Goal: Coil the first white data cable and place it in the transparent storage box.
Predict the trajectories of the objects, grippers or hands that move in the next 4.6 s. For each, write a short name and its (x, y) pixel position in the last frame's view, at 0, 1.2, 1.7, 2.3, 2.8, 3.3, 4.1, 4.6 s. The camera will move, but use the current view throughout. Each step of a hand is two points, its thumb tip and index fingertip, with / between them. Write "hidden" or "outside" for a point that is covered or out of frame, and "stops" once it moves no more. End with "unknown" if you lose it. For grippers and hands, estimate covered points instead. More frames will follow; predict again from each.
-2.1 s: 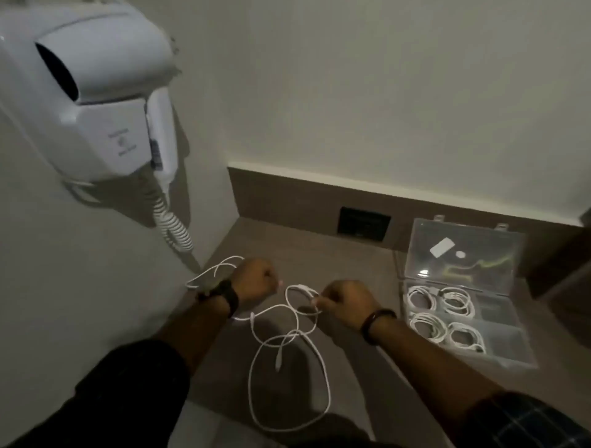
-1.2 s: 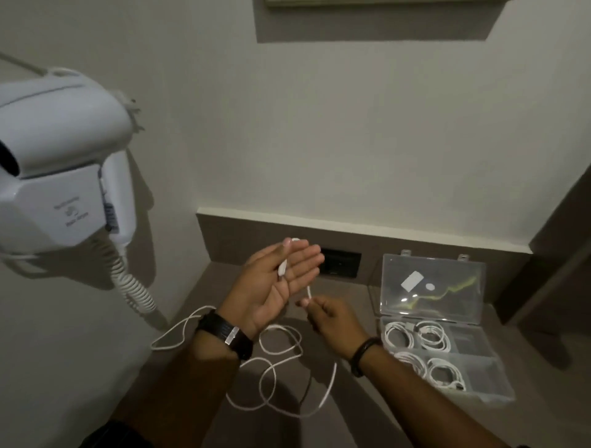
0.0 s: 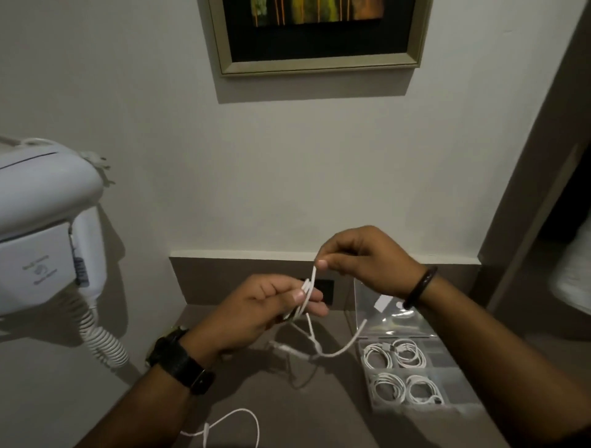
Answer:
white data cable: (309, 314) (309, 262) (308, 241) (319, 279) (293, 255) (346, 304) (466, 371) (464, 377)
left hand: (303, 290)/(321, 293) (309, 259)/(319, 269) (298, 217)/(321, 217) (315, 271)/(335, 282) (286, 235)/(307, 241) (341, 272)/(351, 296) (451, 365)/(465, 365) (448, 376)/(441, 382)
right hand: (319, 259)/(317, 261) (310, 273)/(314, 275) (299, 310)/(302, 325) (334, 228)/(326, 230) (304, 290)/(300, 281) (333, 291)/(339, 276) (459, 357)/(472, 371) (467, 371)/(466, 381)

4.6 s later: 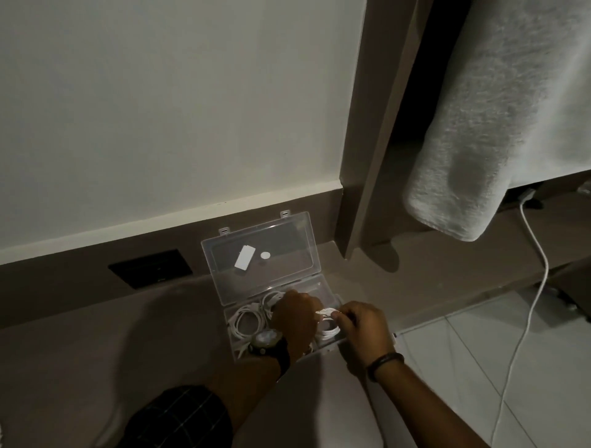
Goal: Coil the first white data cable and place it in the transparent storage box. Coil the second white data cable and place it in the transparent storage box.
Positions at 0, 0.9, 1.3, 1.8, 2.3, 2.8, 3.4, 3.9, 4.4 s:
left hand: (319, 318)/(311, 328) (316, 321)/(306, 318) (214, 330)/(214, 340) outside outside (96, 447)/outside outside outside outside/(29, 375)
right hand: (333, 311)/(333, 320) (332, 324)/(333, 319) (295, 309)/(291, 309) outside (94, 432)/outside (144, 360)/(130, 366) outside (43, 348)/(24, 390) (0, 323)/outside

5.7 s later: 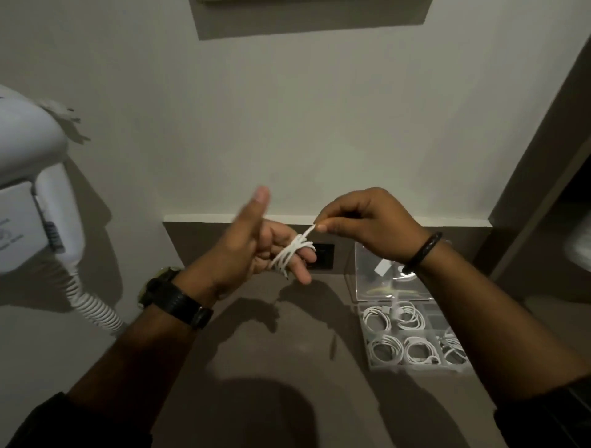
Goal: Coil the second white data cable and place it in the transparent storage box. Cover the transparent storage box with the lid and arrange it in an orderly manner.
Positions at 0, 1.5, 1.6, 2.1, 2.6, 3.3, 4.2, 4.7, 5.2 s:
white data cable: (294, 251) (388, 277) (409, 278) (447, 306) (436, 320) (449, 322) stops
transparent storage box with hinged lid: (408, 314) (408, 314) (408, 314) (408, 314) (408, 314) (408, 314) (431, 316) (420, 339) (418, 337)
left hand: (274, 194)/(315, 259) (396, 238)/(390, 263) (411, 262)/(408, 267) (437, 298)/(436, 298) (430, 303)/(421, 308) (435, 317)/(430, 312) (375, 239)/(381, 254) (385, 367)/(380, 348) (380, 364)/(375, 362)
right hand: (319, 224)/(316, 222) (397, 270)/(391, 267) (422, 277)/(417, 276) (454, 308)/(459, 305) (452, 321)/(455, 322) (453, 329)/(452, 327) (495, 247)/(467, 264) (468, 374)/(460, 358) (466, 387)/(463, 379)

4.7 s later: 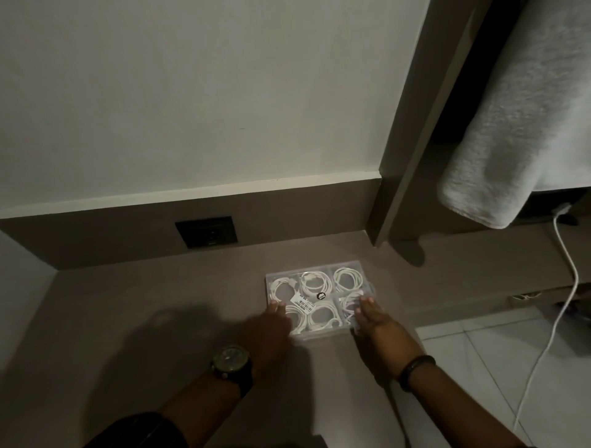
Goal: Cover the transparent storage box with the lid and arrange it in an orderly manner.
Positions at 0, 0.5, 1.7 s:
transparent storage box with hinged lid: (319, 299) (320, 296) (317, 252)
left hand: (288, 334)/(285, 315) (283, 331)/(282, 328) (313, 276)/(292, 283)
right hand: (360, 323)/(357, 307) (361, 334)/(361, 325) (341, 277)/(347, 252)

